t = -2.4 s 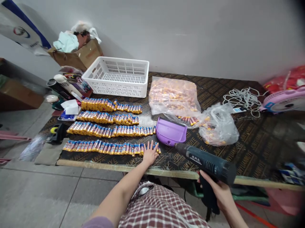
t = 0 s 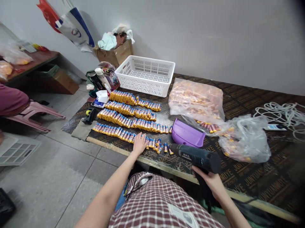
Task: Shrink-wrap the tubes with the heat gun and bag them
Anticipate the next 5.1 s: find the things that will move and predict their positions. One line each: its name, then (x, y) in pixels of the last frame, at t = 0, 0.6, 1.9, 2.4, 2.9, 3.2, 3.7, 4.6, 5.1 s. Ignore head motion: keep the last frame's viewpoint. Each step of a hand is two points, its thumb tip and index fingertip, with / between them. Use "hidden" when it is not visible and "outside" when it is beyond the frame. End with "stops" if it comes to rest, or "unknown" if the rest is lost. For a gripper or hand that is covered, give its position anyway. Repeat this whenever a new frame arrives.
dark heat gun: (199, 160) (208, 170) (168, 147) (217, 169) (212, 171) (182, 154) (163, 144) (182, 149) (187, 153)
bunch of small orange and blue tubes: (152, 144) (162, 144) (142, 142) (161, 146) (162, 146) (149, 144) stops
left hand: (147, 141)/(146, 135) (166, 152)/(166, 142) (125, 162)/(126, 156) (155, 147)/(154, 140) (164, 152)/(164, 143) (130, 159)/(129, 152) (105, 171)/(104, 165) (139, 141)/(133, 132) (142, 143)/(138, 134)
right hand: (193, 167)/(195, 169) (201, 177)/(202, 180) (164, 155)/(166, 154) (208, 176)/(208, 178) (203, 178)/(203, 180) (178, 162)/(181, 163) (159, 153)/(162, 152) (175, 157)/(178, 158) (180, 161)/(182, 163)

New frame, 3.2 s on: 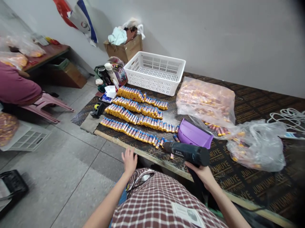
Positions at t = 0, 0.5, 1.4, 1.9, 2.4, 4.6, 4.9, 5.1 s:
dark heat gun: (190, 155) (172, 143) (190, 150) (196, 155) (179, 149) hidden (234, 174) (233, 175)
bunch of small orange and blue tubes: (157, 142) (157, 142) (155, 141) (155, 141) (150, 140) (164, 143) (164, 143) (169, 144)
left hand: (135, 155)/(135, 148) (112, 164)/(110, 158) (145, 138)/(139, 129) (148, 140)/(144, 132) (142, 138)/(141, 133) (165, 143)/(158, 134) (161, 144)/(157, 134) (166, 142)/(163, 134)
right hand: (186, 163)/(188, 163) (167, 152)/(170, 151) (183, 157)/(185, 158) (188, 162)/(189, 164) (178, 158)/(180, 157) unknown

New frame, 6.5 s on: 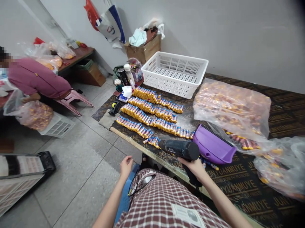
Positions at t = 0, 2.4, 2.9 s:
dark heat gun: (182, 149) (256, 164) outside
bunch of small orange and blue tubes: (157, 142) (178, 151) (182, 151)
left hand: (131, 160)/(132, 157) (175, 149)/(171, 144) (178, 153)/(176, 146)
right hand: (179, 158)/(180, 154) (258, 180)/(248, 174) outside

